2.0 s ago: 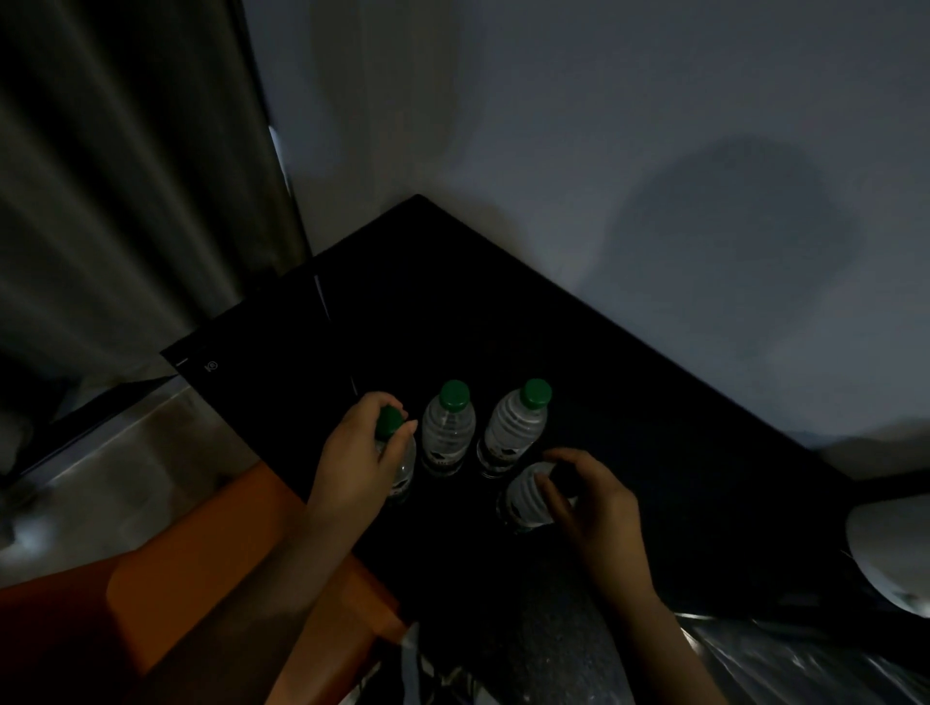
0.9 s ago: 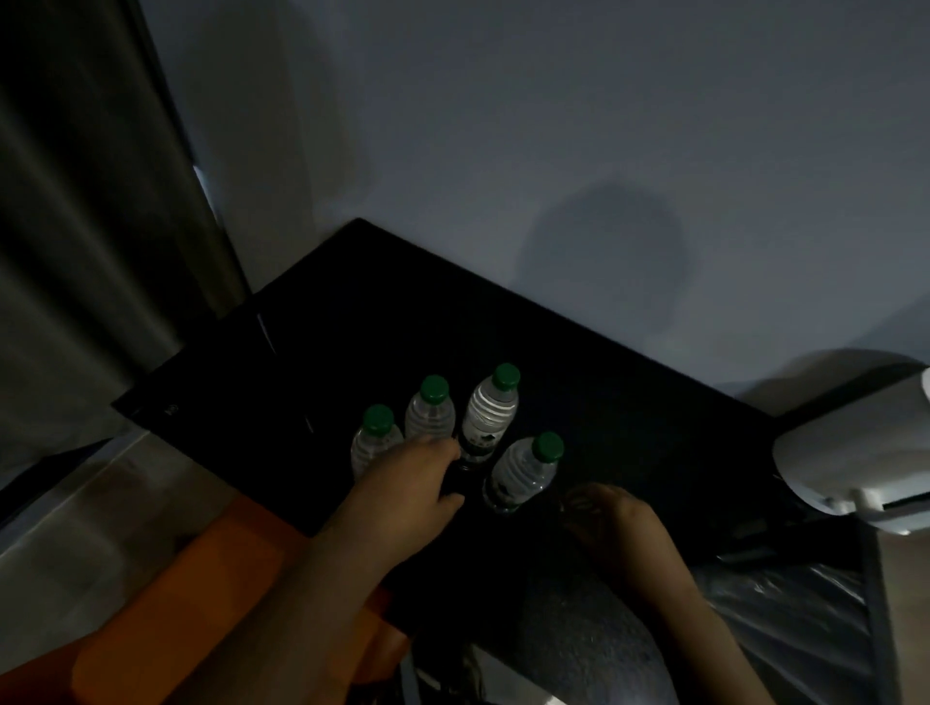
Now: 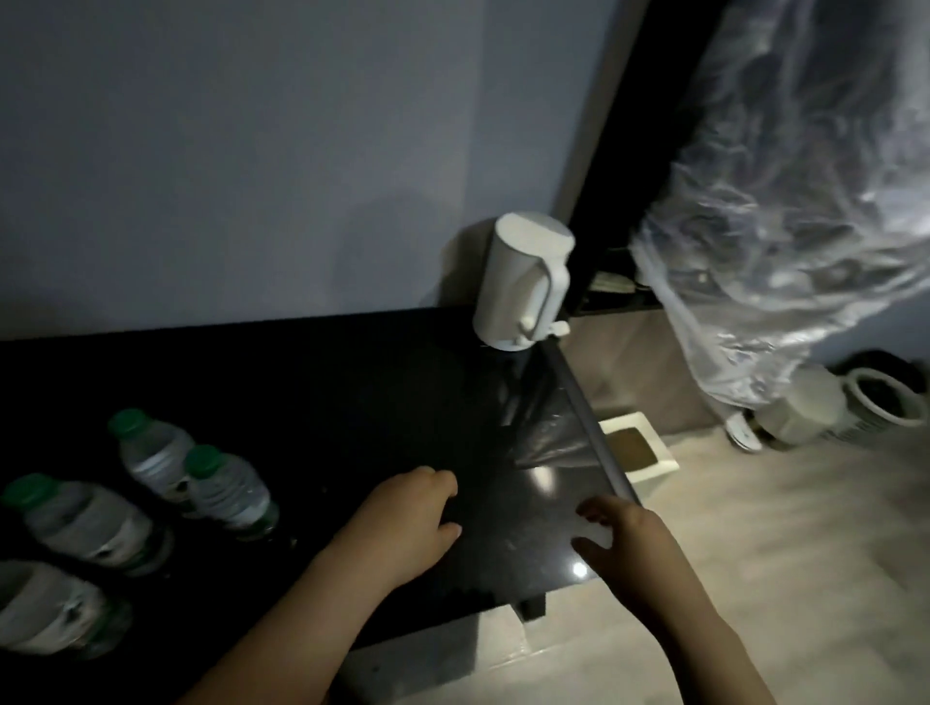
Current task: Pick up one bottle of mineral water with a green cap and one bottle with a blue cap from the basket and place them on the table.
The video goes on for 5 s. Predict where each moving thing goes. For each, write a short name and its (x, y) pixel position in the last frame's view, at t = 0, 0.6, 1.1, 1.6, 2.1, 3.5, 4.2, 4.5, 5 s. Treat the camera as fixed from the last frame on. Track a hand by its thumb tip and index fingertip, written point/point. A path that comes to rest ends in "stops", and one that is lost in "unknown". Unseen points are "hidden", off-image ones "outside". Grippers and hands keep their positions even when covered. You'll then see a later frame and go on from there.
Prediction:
left hand: (470, 512)/(469, 478) (740, 565)/(731, 540) outside outside outside outside outside outside outside
right hand: (571, 543)/(570, 508) (843, 654)/(844, 626) outside outside outside outside outside outside outside

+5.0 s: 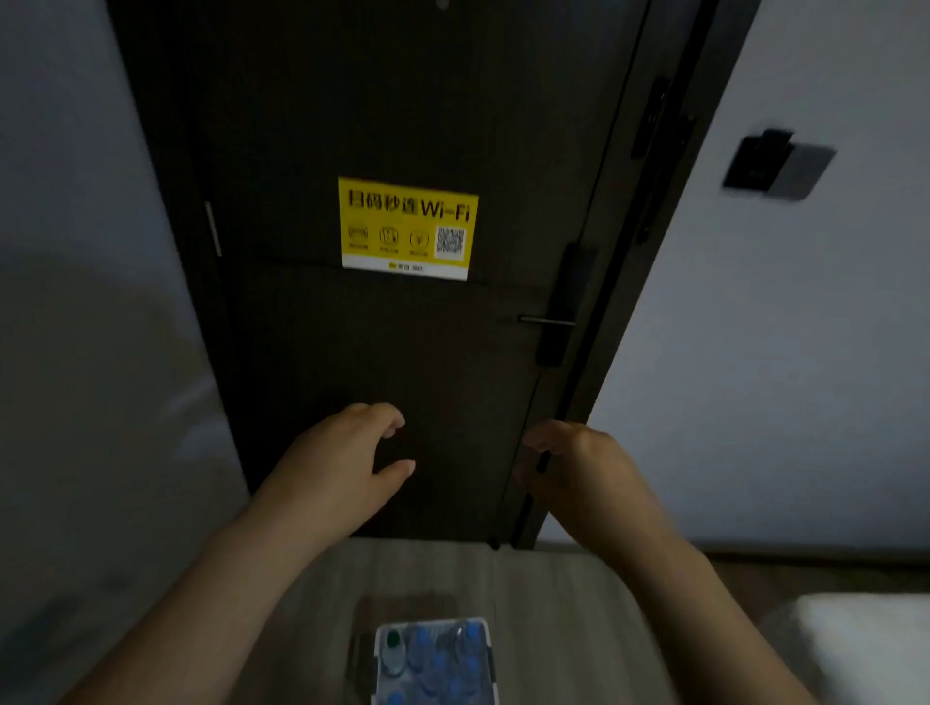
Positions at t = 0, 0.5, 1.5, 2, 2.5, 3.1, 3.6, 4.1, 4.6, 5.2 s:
green-capped water bottle: (394, 653) (394, 653) (394, 653) (395, 648) (394, 650) (398, 627) (411, 540) (389, 285) (305, 19) outside
blue-capped water bottle: (471, 642) (471, 642) (471, 642) (464, 637) (463, 638) (464, 619) (472, 533) (525, 254) outside outside
left hand: (417, 452)/(414, 401) (405, 522)/(400, 500) (405, 645)/(401, 625) (404, 645)/(397, 624) (402, 642)/(399, 640) (411, 615)/(403, 606) (423, 515)/(416, 503) (409, 178)/(411, 182) outside outside
right hand: (516, 473)/(511, 438) (477, 527)/(477, 506) (461, 633)/(462, 622) (469, 636)/(475, 617) (465, 636)/(464, 627) (467, 612)/(467, 603) (481, 517)/(484, 502) (546, 175)/(528, 177) outside outside

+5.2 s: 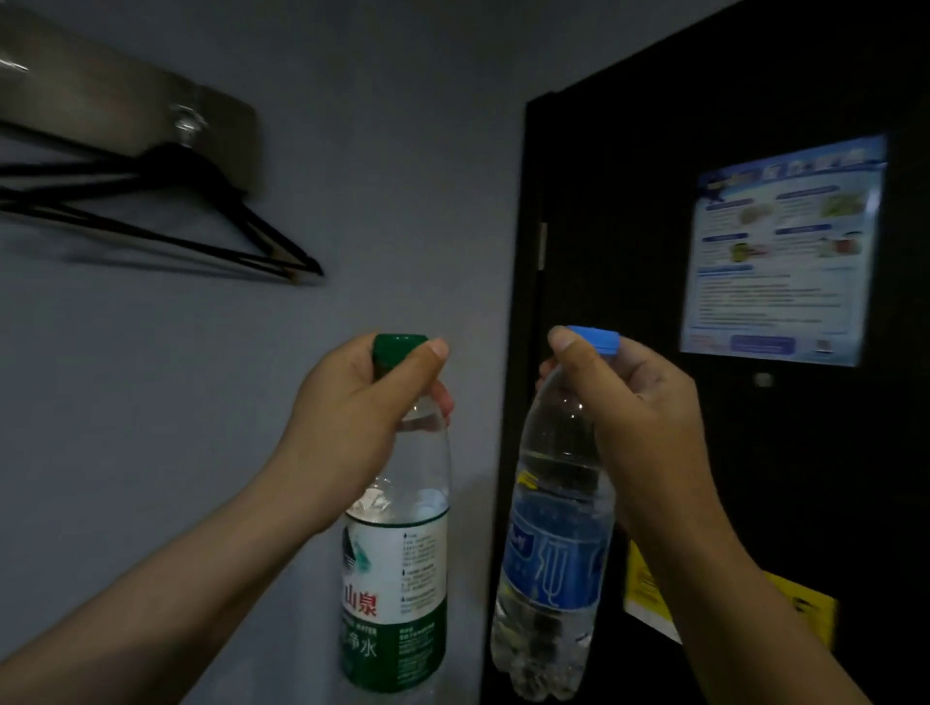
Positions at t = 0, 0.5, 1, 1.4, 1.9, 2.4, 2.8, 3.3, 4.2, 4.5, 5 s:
green-capped water bottle: (397, 523) outside hidden hidden hidden hidden hidden hidden hidden hidden hidden
blue-capped water bottle: (559, 520) (56, 537) hidden hidden hidden hidden hidden hidden hidden hidden hidden
left hand: (439, 342)/(444, 378) outside unknown
right hand: (564, 339)/(550, 354) (43, 258)/(39, 295) unknown

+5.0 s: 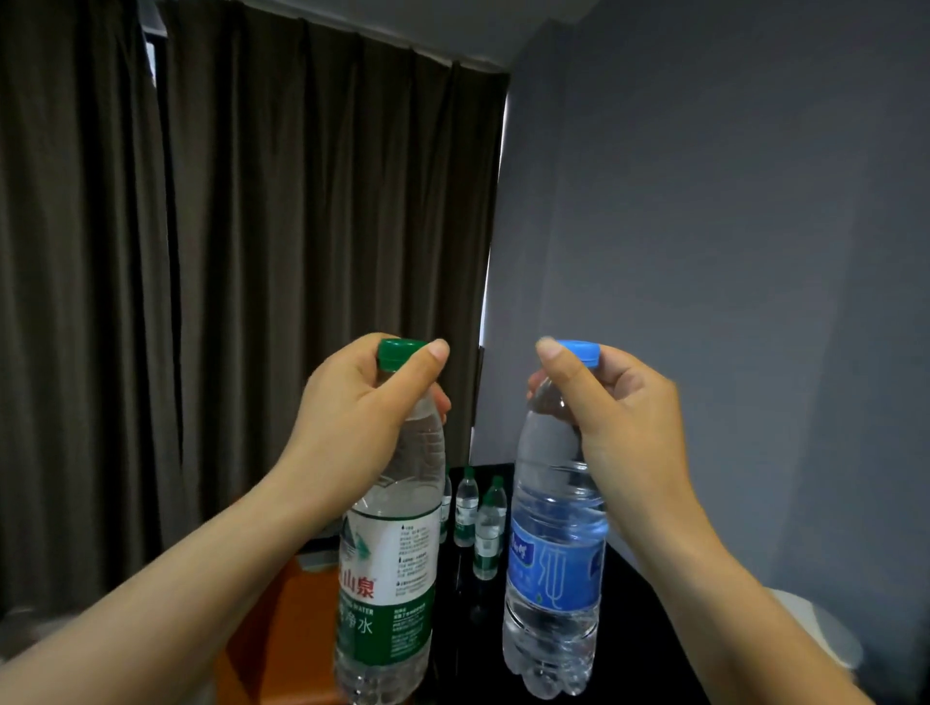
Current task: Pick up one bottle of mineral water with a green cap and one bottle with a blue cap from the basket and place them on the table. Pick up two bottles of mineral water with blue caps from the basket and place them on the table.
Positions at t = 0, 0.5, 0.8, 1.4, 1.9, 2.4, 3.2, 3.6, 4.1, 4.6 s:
green-capped water bottle: (392, 526) (377, 430) (402, 431) (440, 458) (447, 486) (450, 497) (448, 499) (447, 499) (444, 488) (440, 476)
blue-capped water bottle: (558, 523) (453, 431) (462, 436) (484, 452) (479, 485) (467, 500) (460, 521) (460, 522) (461, 523) hidden
left hand: (439, 338)/(442, 387) (403, 346)/(405, 367) (427, 373)/(427, 388) (460, 438)/(456, 441) (464, 482)/(455, 484) (463, 494)/(461, 495) (463, 498)/(459, 496) (461, 497)/(458, 496) (463, 491)/(466, 485) (478, 503)/(494, 494)
right hand: (544, 342)/(534, 379) (465, 353)/(461, 367) (473, 378)/(473, 387) (488, 423)/(491, 424) (482, 467)/(490, 466) (470, 490)/(477, 479) (464, 507)/(473, 503) (461, 513)/(478, 503) (470, 535)/(489, 530) (490, 540)/(513, 537)

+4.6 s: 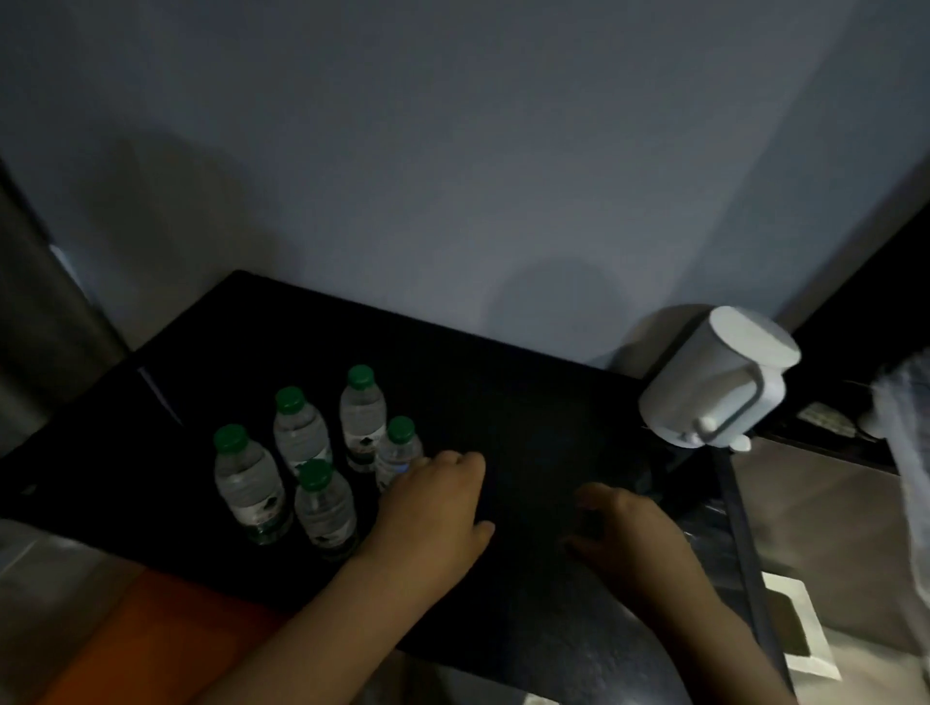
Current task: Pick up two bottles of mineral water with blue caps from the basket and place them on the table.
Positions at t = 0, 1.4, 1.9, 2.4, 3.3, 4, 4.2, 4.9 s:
left hand: (504, 506)/(490, 452) outside outside unknown
right hand: (558, 538)/(565, 490) outside unknown

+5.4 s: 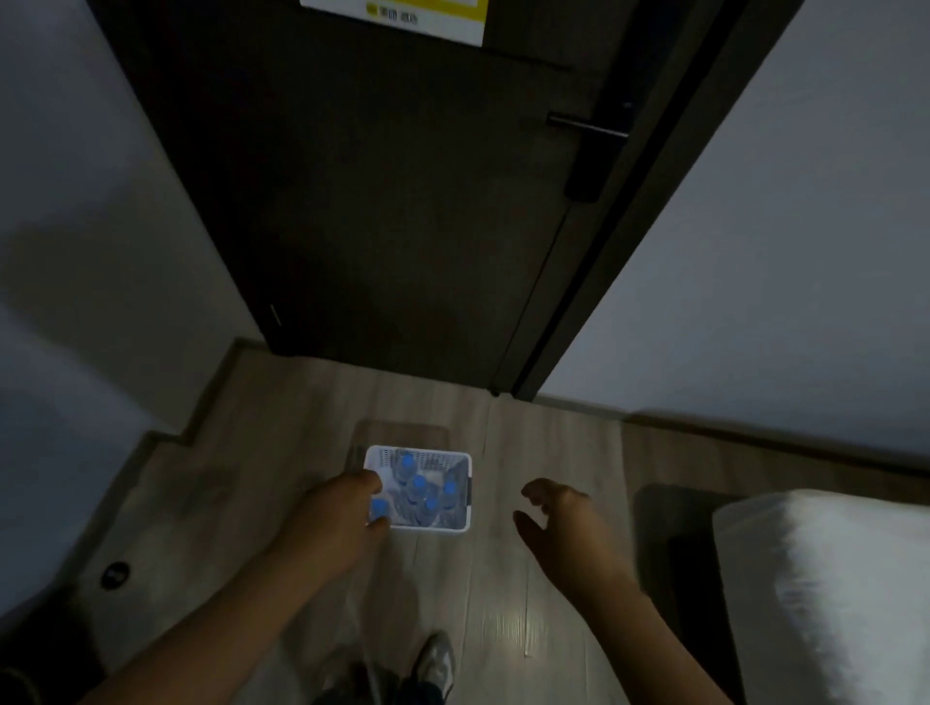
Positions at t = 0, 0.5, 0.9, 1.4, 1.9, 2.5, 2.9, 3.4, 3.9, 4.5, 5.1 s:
blue-capped water bottle: (416, 491) (416, 491) (416, 491) (416, 491) (418, 486) (416, 481) (409, 456) (385, 306) hidden hidden hidden
blue-capped water bottle: (449, 493) (449, 493) (449, 493) (449, 493) (446, 490) (449, 486) (454, 457) (479, 305) hidden hidden hidden
left hand: (393, 507)/(381, 496) (406, 473)/(401, 463) (416, 482)/(414, 472) (421, 486)/(419, 471) (422, 487)/(421, 474) (420, 479)/(419, 465) (414, 446)/(410, 434) (388, 277)/(383, 243) unknown
right hand: (513, 511)/(517, 484) (477, 475)/(482, 460) (459, 484)/(464, 471) (448, 490)/(452, 477) (444, 492)/(447, 479) (448, 486)/(454, 476) (460, 454)/(467, 439) (501, 257)/(507, 244) unknown

